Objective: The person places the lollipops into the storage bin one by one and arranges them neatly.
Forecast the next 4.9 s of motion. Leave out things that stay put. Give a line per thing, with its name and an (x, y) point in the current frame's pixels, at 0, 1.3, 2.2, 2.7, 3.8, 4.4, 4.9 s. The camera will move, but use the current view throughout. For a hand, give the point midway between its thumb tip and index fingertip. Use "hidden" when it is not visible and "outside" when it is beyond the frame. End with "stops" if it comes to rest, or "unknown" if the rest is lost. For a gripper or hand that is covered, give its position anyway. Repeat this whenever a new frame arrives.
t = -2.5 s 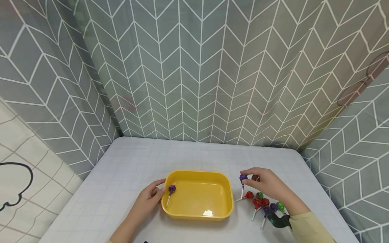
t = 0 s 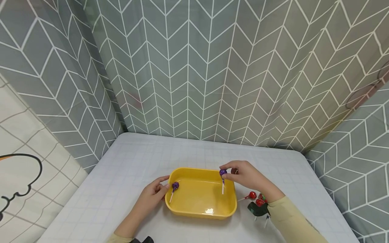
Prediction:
purple lollipop with white stick: (223, 175) (210, 175) (203, 170) (196, 169) (187, 173) (183, 177) (182, 181)
right hand: (221, 175) (208, 174) (200, 170) (193, 170) (183, 174) (179, 179) (178, 182)

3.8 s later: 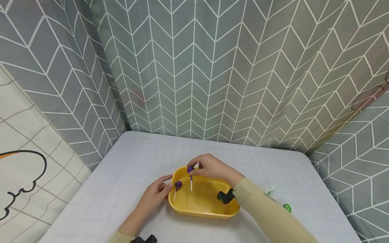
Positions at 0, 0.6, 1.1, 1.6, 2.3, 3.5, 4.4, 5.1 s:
purple lollipop with white stick: (191, 172) (187, 177) (186, 180) stops
right hand: (187, 173) (183, 178) (181, 182) stops

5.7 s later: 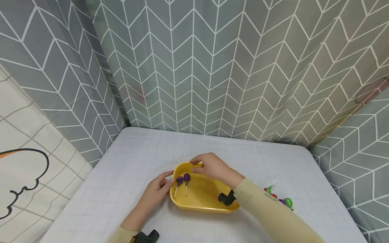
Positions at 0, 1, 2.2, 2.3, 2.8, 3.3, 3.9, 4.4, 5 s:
right hand: (189, 169) (217, 161) (251, 168) (254, 169) (266, 179) (278, 191) (281, 198) (283, 202) (285, 204)

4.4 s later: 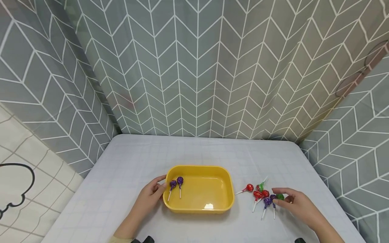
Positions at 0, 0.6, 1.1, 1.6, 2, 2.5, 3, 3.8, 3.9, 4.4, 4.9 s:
purple lollipop with white stick: (274, 199) (274, 199) (274, 199) (274, 199) (274, 198) (274, 198) (274, 197) (274, 192) (274, 191) (273, 188) (269, 186)
right hand: (273, 197) (275, 199) (274, 198) (272, 200) (272, 200) (271, 199) (271, 198) (273, 192) (273, 191) (271, 188) (268, 187)

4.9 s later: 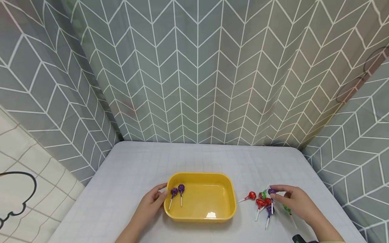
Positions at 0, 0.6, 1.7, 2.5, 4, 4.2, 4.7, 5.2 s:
purple lollipop with white stick: (272, 193) (265, 189) (251, 181) (238, 178) (217, 177) (215, 177) (210, 178) (206, 177)
right hand: (271, 194) (265, 189) (250, 182) (237, 179) (215, 178) (213, 179) (207, 179) (203, 177)

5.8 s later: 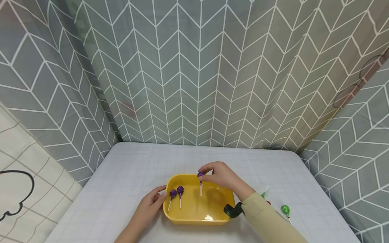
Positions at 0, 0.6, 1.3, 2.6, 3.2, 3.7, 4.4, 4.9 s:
purple lollipop with white stick: (201, 178) (196, 180) (189, 185) (186, 190) (185, 192) (184, 194) stops
right hand: (197, 177) (192, 182) (185, 186) (182, 193) (182, 196) (181, 195) (182, 194) (183, 187)

